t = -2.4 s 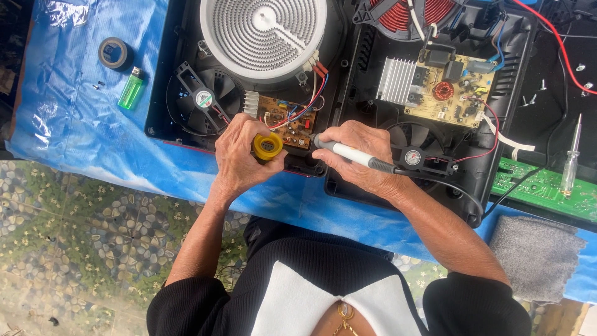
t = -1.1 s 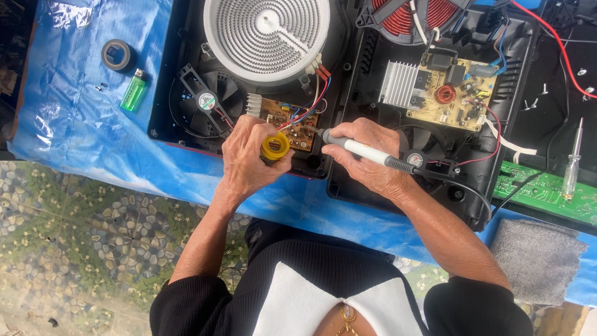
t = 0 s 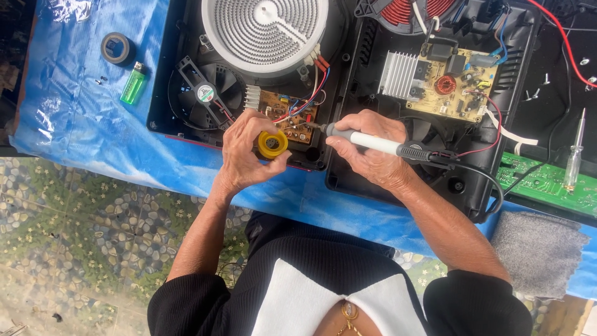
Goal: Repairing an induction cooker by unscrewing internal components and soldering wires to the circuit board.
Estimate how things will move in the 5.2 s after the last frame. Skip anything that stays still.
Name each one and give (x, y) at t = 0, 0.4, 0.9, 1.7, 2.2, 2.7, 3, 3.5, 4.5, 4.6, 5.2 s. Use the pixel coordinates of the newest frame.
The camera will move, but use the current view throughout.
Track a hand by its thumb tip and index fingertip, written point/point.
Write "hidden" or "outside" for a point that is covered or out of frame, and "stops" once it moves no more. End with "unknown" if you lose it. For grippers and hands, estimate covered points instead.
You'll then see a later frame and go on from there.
white and grey soldering iron: (375, 143) (378, 145) (364, 145) (361, 145) (360, 146) (361, 148) (361, 148) (361, 146) (360, 145) (364, 145) (365, 147)
yellow solder wire spool: (272, 143) (275, 145) (275, 144) (278, 143) (276, 143) (275, 142) (276, 142) (275, 140) (266, 127) (265, 128) (272, 133)
left hand: (292, 150)/(277, 135) (294, 152)/(278, 139) (297, 150)/(277, 138) (301, 151)/(279, 138) (299, 150)/(279, 137) (298, 148)/(278, 137) (298, 146)/(279, 136) (297, 144)/(277, 135) (280, 133)/(269, 116) (279, 132)/(266, 116) (284, 145)/(274, 124)

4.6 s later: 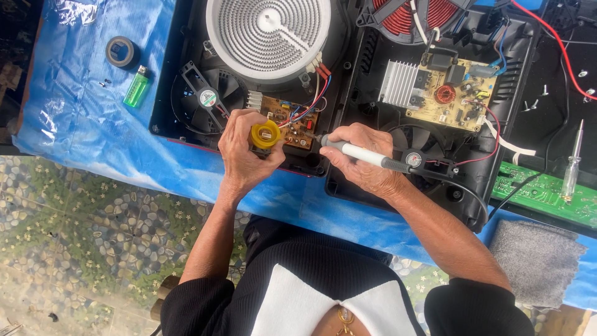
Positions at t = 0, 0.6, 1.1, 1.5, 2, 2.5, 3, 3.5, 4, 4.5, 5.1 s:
white and grey soldering iron: (363, 154) (364, 156) (365, 156) (364, 155) (362, 154) (364, 155) (364, 155) (363, 156) (359, 156) (358, 157) (349, 154)
left hand: (279, 139)/(267, 123) (284, 151)/(274, 131) (284, 149)/(273, 130) (286, 149)/(274, 131) (287, 149)/(274, 132) (287, 148)/(275, 131) (287, 149)/(275, 132) (286, 147)/(275, 131) (284, 143)/(271, 128) stops

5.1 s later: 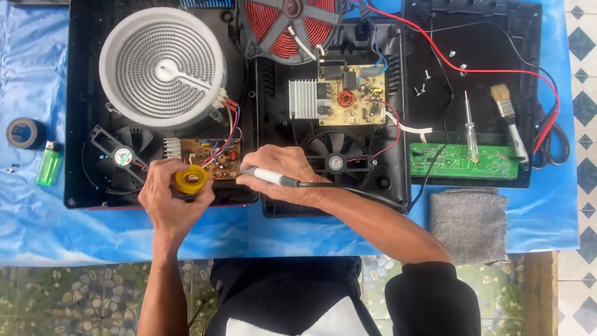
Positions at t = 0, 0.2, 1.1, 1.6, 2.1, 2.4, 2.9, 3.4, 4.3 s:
white and grey soldering iron: (267, 175) (266, 176) (292, 162) (285, 171) (282, 174) (284, 172) (286, 173) (284, 175) (272, 169)
yellow solder wire spool: (190, 179) (191, 179) (182, 184) (189, 185) (195, 189) (199, 192) (195, 192) (194, 195) (148, 183)
left hand: (208, 178)/(187, 168) (208, 178)/(189, 169) (193, 189)/(184, 179) (198, 191)/(187, 178) (205, 195)/(194, 182) (211, 203)/(200, 191) (193, 202)/(194, 188) (193, 204)/(193, 193) (160, 189)/(140, 173)
right hand: (238, 179)/(245, 168) (239, 180)/(244, 167) (247, 161)/(254, 162) (244, 166)/(246, 161) (243, 167)/(246, 170) (248, 166)/(252, 170) (251, 168)/(255, 172) (248, 172)/(254, 174) (234, 185)/(234, 167)

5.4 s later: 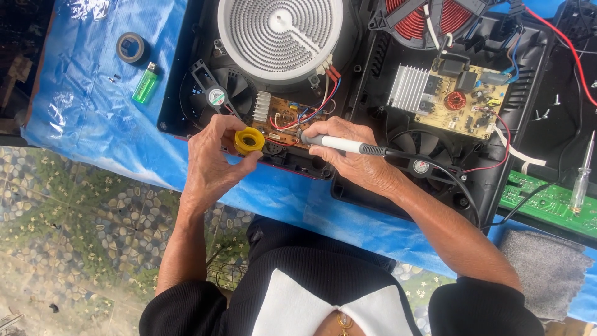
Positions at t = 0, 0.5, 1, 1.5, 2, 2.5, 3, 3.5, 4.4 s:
white and grey soldering iron: (341, 144) (343, 144) (376, 149) (590, 173) (550, 157) (559, 149) (575, 153) (575, 156) (568, 153)
yellow solder wire spool: (249, 141) (251, 140) (257, 137) (378, 118) (418, 111) (418, 118) (432, 123) (443, 122) (439, 127)
left hand: (261, 151)/(246, 128) (261, 151)/(247, 128) (267, 147)/(253, 118) (376, 133)/(385, 107) (413, 125)/(425, 107) (417, 132)/(421, 120) (429, 137)/(432, 124) (442, 140)/(444, 124) (435, 142)/(442, 124)
right hand: (307, 147)/(305, 132) (308, 147)/(306, 131) (338, 148)/(338, 131) (526, 143)/(519, 135) (506, 129)/(510, 129) (516, 121)/(519, 122) (534, 123)/(535, 127) (536, 125)/(535, 131) (533, 124)/(531, 134)

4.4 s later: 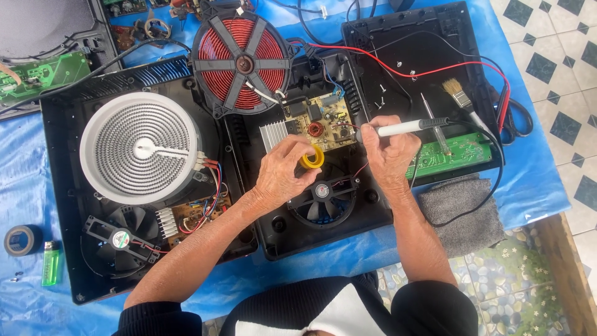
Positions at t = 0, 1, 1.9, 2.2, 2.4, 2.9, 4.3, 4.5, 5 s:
white and grey soldering iron: (399, 129) (396, 130) (397, 131) (413, 124) (402, 102) (374, 108) (355, 123) stops
yellow solder wire spool: (312, 157) (312, 154) (311, 151) (292, 137) (275, 141) (275, 145) (276, 144) (276, 144) (281, 139)
left hand: (318, 168)/(311, 155) (318, 165)/(311, 152) (317, 162)/(310, 151) (304, 148)/(290, 139) (287, 151)/(274, 141) (285, 155)/(274, 145) (286, 154)/(275, 146) (287, 154)/(275, 146) (292, 150)/(281, 141)
right hand: (366, 122)/(371, 128) (364, 123)/(367, 127) (363, 122)/(367, 126) (375, 118)/(372, 113) (361, 103)/(355, 98) (328, 112)/(337, 105) (318, 122)/(326, 115) stops

